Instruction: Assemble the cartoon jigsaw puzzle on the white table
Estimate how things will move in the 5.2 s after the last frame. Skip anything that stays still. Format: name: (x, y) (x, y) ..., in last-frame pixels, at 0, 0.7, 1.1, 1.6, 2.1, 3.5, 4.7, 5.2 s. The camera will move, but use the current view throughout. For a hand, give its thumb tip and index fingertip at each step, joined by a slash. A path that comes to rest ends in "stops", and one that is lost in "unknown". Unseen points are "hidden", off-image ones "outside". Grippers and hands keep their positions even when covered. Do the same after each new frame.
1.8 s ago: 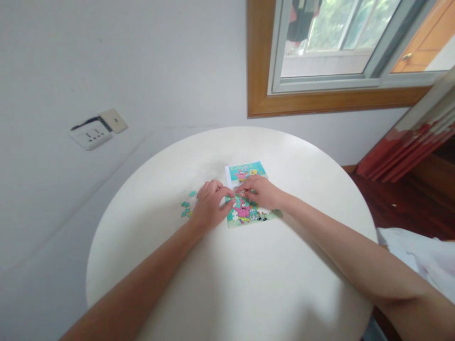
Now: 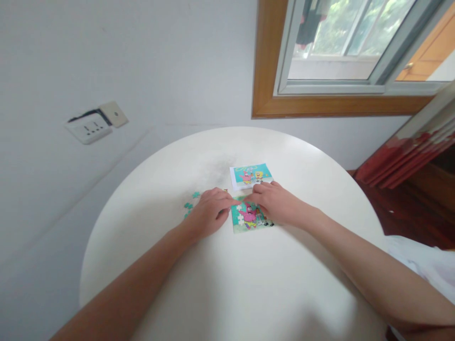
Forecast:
left hand: (226, 208)/(242, 204) (226, 208)/(243, 205) (225, 205)/(240, 201) (192, 183)/(204, 182) (188, 184)/(203, 183) (181, 186)/(198, 181) (182, 185)/(199, 180) (185, 185)/(200, 181)
right hand: (260, 205)/(246, 203) (258, 204)/(248, 206) (259, 202)/(248, 205) (259, 202)/(247, 205) (246, 207)/(237, 200) (197, 209)/(190, 211) (206, 216)/(202, 219) (206, 218)/(202, 215)

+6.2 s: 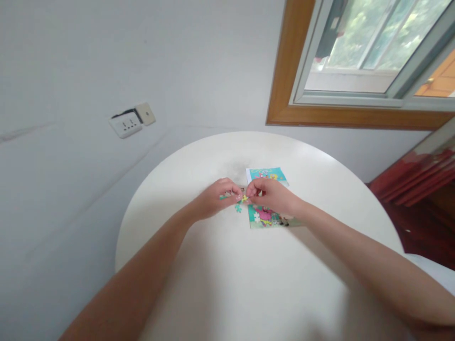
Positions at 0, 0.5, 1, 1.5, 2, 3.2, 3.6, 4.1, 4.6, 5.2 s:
yellow and green jigsaw piece: (244, 200) (283, 201) (283, 202) (282, 211) (282, 212) (286, 203) stops
left hand: (240, 197)/(240, 200) (266, 223)/(280, 215) stops
right hand: (250, 201)/(249, 199) (290, 206)/(287, 206) (286, 202)/(287, 206) (288, 211)/(289, 213) (286, 211)/(287, 215) (289, 205)/(287, 203) (289, 201)/(285, 198) stops

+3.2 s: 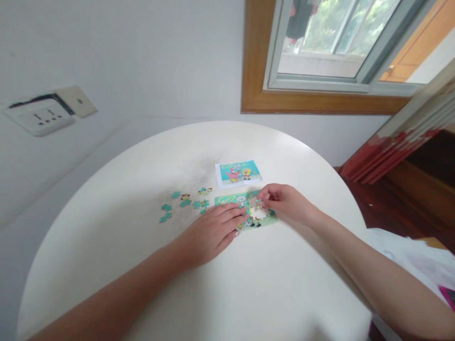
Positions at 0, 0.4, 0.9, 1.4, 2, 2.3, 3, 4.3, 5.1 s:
right hand: (260, 205)/(259, 202) (261, 200)/(257, 196) (261, 199)/(256, 199) (264, 200)/(257, 198) (264, 196)/(257, 197) (264, 195)/(258, 197) (266, 194)/(258, 194) (266, 200)/(255, 205) (265, 202)/(253, 206)

